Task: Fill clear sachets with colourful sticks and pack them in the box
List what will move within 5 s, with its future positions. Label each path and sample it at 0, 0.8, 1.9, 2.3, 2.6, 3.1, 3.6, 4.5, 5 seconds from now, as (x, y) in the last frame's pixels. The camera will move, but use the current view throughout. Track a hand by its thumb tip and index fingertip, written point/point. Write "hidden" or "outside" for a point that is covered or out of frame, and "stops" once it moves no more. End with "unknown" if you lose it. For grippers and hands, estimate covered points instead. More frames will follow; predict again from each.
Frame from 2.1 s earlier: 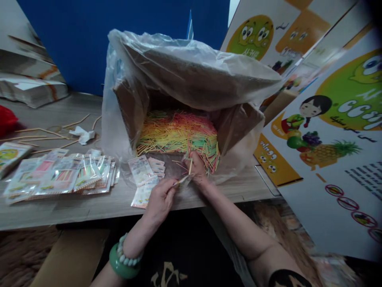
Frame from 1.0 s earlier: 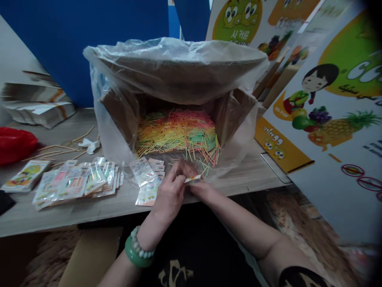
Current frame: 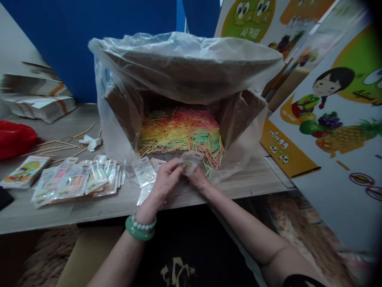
clear printed sachet: (189, 164) (159, 175) (167, 182) (157, 178) (157, 170) (123, 200) (36, 187) (74, 182) (74, 182)
clear printed sachet: hidden hidden hidden hidden hidden hidden hidden (147, 175) (156, 172)
bunch of colourful sticks: hidden hidden (175, 158) (169, 166) (168, 168) (149, 189) (59, 180) (82, 181) (82, 181)
left hand: (185, 166)/(188, 166) (169, 167)/(171, 169) (176, 177)/(172, 182) (174, 171)/(175, 178) (166, 163)/(172, 159) (148, 170)/(153, 173) (91, 165)/(86, 158) (138, 171)/(135, 169) (155, 169)/(148, 172)
right hand: (180, 165)/(178, 164) (182, 172)/(180, 174) (177, 150)/(176, 153) (168, 160)/(168, 164) (175, 159)/(172, 157) (159, 177)/(160, 180) (156, 176)/(161, 170) (156, 167)/(156, 160) (185, 162)/(178, 164)

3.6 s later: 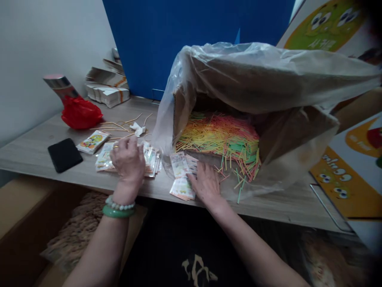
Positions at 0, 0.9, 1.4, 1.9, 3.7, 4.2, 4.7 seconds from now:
clear printed sachet: (122, 153) (142, 157) stops
clear printed sachet: hidden (182, 169) (197, 168) (225, 195) (225, 197) (218, 196) (212, 206)
bunch of colourful sticks: (122, 153) (135, 158) stops
left hand: (145, 147)/(141, 141) (177, 162)/(174, 160) (197, 164)/(189, 166) (233, 195)/(228, 194) (233, 195)/(220, 198) (226, 196)/(221, 192) (209, 203)/(213, 208)
right hand: (191, 172)/(195, 168) (190, 164)/(191, 157) (223, 166)/(215, 166) (252, 170)/(248, 170) (243, 165)/(234, 162) (227, 169)/(221, 168) (222, 173)/(222, 177)

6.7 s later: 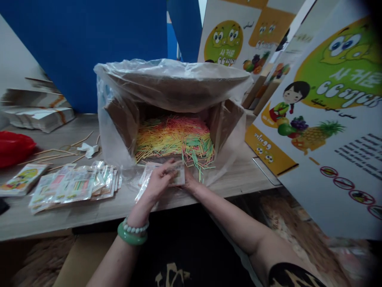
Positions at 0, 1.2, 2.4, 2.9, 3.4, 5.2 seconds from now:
clear printed sachet: (176, 174) (170, 185) (176, 183) (166, 177) (166, 174) (174, 169)
bunch of colourful sticks: hidden hidden (181, 174) (184, 169) (181, 171) (180, 151)
left hand: (176, 170)/(177, 165) (173, 180)/(176, 174) (177, 179)/(182, 179) (169, 173)/(170, 169) (171, 170)/(172, 168) (181, 168)/(178, 172)

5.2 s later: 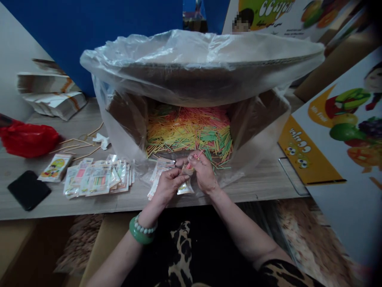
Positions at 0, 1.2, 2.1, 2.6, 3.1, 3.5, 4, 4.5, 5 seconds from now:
clear printed sachet: (184, 180) (157, 189) (99, 177) stops
clear printed sachet: hidden hidden (160, 171) (170, 173) (162, 170) (160, 170) (160, 170) (159, 173) (175, 173)
bunch of colourful sticks: (191, 163) (156, 190) (100, 177) stops
left hand: (191, 176)/(188, 178) (167, 171)/(172, 170) (151, 168)/(152, 164) (173, 168)/(170, 170) (164, 166)/(164, 164) (163, 166)/(164, 165) (163, 166)/(166, 165) (161, 168)/(164, 165) (181, 170)/(183, 170)
right hand: (188, 155)/(188, 159) (171, 174)/(171, 180) (179, 171)/(173, 170) (179, 159)/(175, 159) (190, 137)/(188, 135) (197, 129)/(195, 127) (183, 142)/(181, 139) (184, 139)/(182, 138) (192, 156)/(189, 154)

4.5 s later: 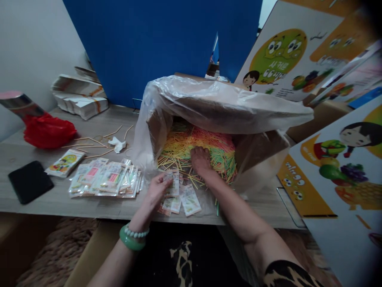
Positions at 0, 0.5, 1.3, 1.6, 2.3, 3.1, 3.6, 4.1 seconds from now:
clear printed sachet: (173, 183) (189, 186) (193, 191) (186, 193) (184, 194) (184, 197) (182, 192) (179, 188)
bunch of colourful sticks: hidden (205, 174) (202, 181) (205, 178) (197, 178) (192, 176) (182, 189) (180, 188)
left hand: (176, 178)/(177, 177) (195, 183)/(197, 183) (199, 189)/(200, 186) (192, 186)/(191, 189) (189, 189)/(182, 193) (189, 192)/(179, 195) (187, 186)/(189, 187) (180, 184)/(181, 184)
right hand: (195, 155)/(193, 154) (202, 173)/(199, 170) (202, 184)/(199, 184) (205, 179)/(203, 176) (198, 175)/(197, 176) (197, 169)/(197, 170) (183, 181)/(179, 182) (185, 186)/(185, 190)

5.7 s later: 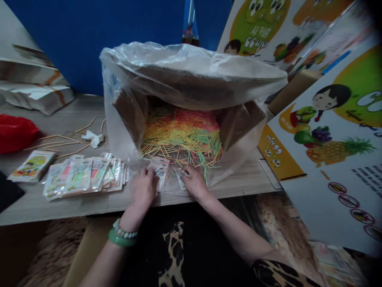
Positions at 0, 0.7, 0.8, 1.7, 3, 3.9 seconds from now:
clear printed sachet: (182, 179) (178, 178) (174, 176) (165, 175) (174, 179) (175, 195)
bunch of colourful sticks: hidden hidden hidden (192, 141) (179, 167) (188, 165)
left hand: (157, 176)/(155, 176) (178, 178)/(177, 183) (174, 174)/(174, 180) (164, 168)/(165, 169) (174, 173)/(177, 173) (178, 187)/(176, 185)
right hand: (183, 175)/(180, 173) (199, 157)/(199, 158) unknown

